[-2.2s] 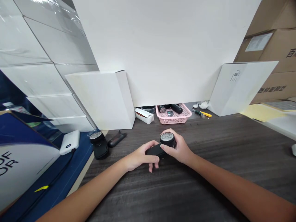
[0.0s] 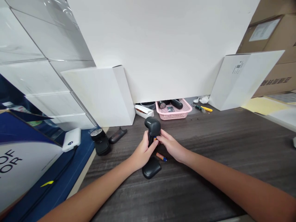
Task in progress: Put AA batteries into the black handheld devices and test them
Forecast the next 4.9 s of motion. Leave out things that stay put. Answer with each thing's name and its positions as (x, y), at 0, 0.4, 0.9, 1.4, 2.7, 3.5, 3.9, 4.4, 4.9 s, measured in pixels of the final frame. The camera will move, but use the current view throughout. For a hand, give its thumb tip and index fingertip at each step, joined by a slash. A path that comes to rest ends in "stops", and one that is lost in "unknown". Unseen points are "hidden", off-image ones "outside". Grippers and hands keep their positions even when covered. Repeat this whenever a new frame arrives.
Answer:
black handheld lint shaver: (153, 131) (154, 129) (144, 129) (145, 130) (153, 136) (153, 131) (152, 139) (151, 142) (159, 135)
black battery cover: (152, 168) (152, 168) (152, 169) (154, 158) (151, 142) (151, 137) hidden hidden hidden
left hand: (158, 140)/(157, 132) (156, 140)/(154, 131) (137, 125)/(149, 130) (141, 126)/(151, 132) (155, 140)/(158, 135) (157, 144)/(154, 137) (157, 148)/(155, 138) (159, 152)/(158, 149) (155, 144)/(153, 136)
right hand: (157, 137)/(151, 133) (159, 140)/(151, 130) (151, 185)/(148, 164) (151, 169)/(151, 154) (154, 149)/(152, 128) (159, 141)/(159, 121) (155, 154)/(158, 128) (154, 154)/(155, 133) (163, 135)/(164, 121)

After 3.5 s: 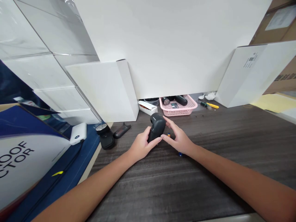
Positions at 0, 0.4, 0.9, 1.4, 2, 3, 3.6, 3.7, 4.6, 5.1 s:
black handheld lint shaver: (157, 126) (157, 135) (155, 138) (163, 131) (162, 128) (166, 133) (161, 127) (159, 127) (159, 132) (161, 129)
black battery cover: (155, 133) hidden hidden hidden hidden hidden hidden hidden (149, 133) (150, 127)
left hand: (161, 140)/(158, 132) (161, 143)/(159, 134) (163, 148)/(162, 145) (158, 139)/(156, 132) (159, 136)/(151, 125) (164, 148)/(167, 130) (145, 128)/(155, 132) (141, 124)/(153, 135) (159, 135)/(156, 124) (155, 133)/(151, 124)
right hand: (163, 136)/(164, 117) (160, 150)/(163, 123) (158, 149)/(159, 128) (167, 131)/(168, 117) (170, 126)/(168, 118) (170, 122)/(165, 125) (168, 128)/(167, 123) (164, 133)/(165, 125) (161, 141)/(162, 123) (163, 138)/(167, 120)

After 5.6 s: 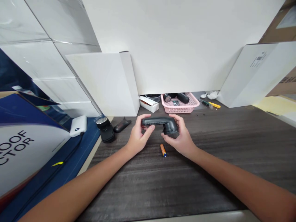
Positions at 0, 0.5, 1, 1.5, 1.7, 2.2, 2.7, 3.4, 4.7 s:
black handheld lint shaver: (163, 123) (179, 155) (173, 164) (176, 168) (176, 168) (174, 168) (173, 164) (262, 116) (267, 116)
black battery cover: (151, 121) (150, 145) (146, 162) (145, 168) (146, 168) (146, 165) (146, 161) hidden hidden
left hand: (154, 126)/(150, 117) (152, 156)/(151, 133) (159, 181)/(155, 151) (158, 183)/(159, 157) (158, 183)/(159, 158) (157, 182)/(157, 155) (158, 173)/(157, 153) (151, 144)/(151, 133) (156, 139)/(158, 139)
right hand: (164, 134)/(169, 116) (173, 170)/(187, 137) (169, 189)/(178, 144) (169, 193)/(178, 149) (169, 194)/(178, 148) (169, 189)/(179, 147) (167, 185)/(178, 144) (257, 122)/(262, 111) unknown

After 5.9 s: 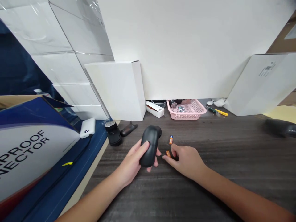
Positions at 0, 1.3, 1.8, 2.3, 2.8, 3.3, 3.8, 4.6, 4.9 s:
black handheld lint shaver: (151, 143) (155, 147) (156, 144) (161, 148) (160, 149) (156, 145) (155, 146) (165, 151) (164, 152)
black battery cover: (148, 155) (150, 156) (152, 154) (157, 162) (156, 169) (167, 200) stops
orange and blue AA battery: (168, 154) (170, 152) (168, 153) (168, 150) (165, 153) (153, 153) (153, 157) (161, 159) (159, 157)
orange and blue AA battery: (171, 140) (171, 140) (171, 140) (171, 140) (171, 140) (172, 139) (172, 147) (166, 160) (163, 159)
left hand: (149, 141)/(155, 146) (159, 148)/(158, 151) (156, 145)/(160, 146) (162, 153)/(164, 149) (158, 147)/(161, 147) (156, 143)/(159, 148) (159, 147)/(158, 147) (169, 166)/(168, 154) (165, 160)/(168, 154)
right hand: (166, 156)/(175, 157) (170, 155)/(170, 154) (169, 156)/(165, 155) (173, 151)/(170, 149) (169, 156)/(168, 152) (175, 145)/(171, 140) (175, 150)/(177, 151) (161, 169)/(174, 172) (162, 169)/(166, 158)

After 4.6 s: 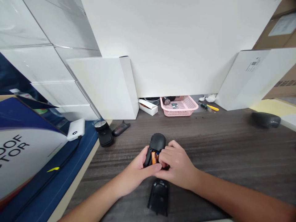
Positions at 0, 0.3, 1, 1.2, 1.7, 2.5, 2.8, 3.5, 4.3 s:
black handheld lint shaver: (155, 150) (154, 151) (153, 151) (156, 153) (154, 142) (161, 145) (160, 148) (160, 153) (157, 149)
orange and blue AA battery: (154, 158) (152, 155) (150, 163) hidden hidden hidden hidden hidden hidden
left hand: (161, 164)/(161, 152) (157, 158)/(160, 152) (155, 155)/(158, 151) (159, 163)/(160, 155) (155, 153)/(157, 148) (159, 171)/(156, 141) (163, 179)/(150, 133) (164, 190)/(149, 134) (155, 158)/(150, 144)
right hand: (153, 168)/(166, 169) (155, 167)/(158, 157) (156, 163)/(154, 161) (156, 160)/(150, 159) (164, 149)/(163, 133) (165, 139)/(162, 136) (164, 142)/(160, 140) (161, 154)/(157, 141) unknown

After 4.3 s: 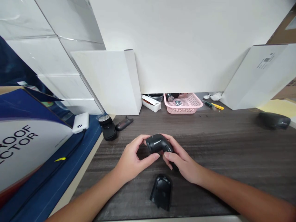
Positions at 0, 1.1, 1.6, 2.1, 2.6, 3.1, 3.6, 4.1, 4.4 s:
black handheld lint shaver: (160, 145) (158, 160) (156, 158) (162, 145) (160, 143) (164, 158) (156, 149) (147, 152) (151, 148)
orange and blue AA battery: hidden hidden hidden hidden hidden hidden (157, 142) (157, 137) (157, 134)
left hand: (157, 154)/(153, 140) (149, 165)/(157, 154) (152, 179)/(158, 149) (150, 147)/(155, 133) (152, 144)/(148, 127) (163, 174)/(161, 139) (145, 153)/(162, 165) (140, 137)/(149, 176) (142, 137)/(154, 168)

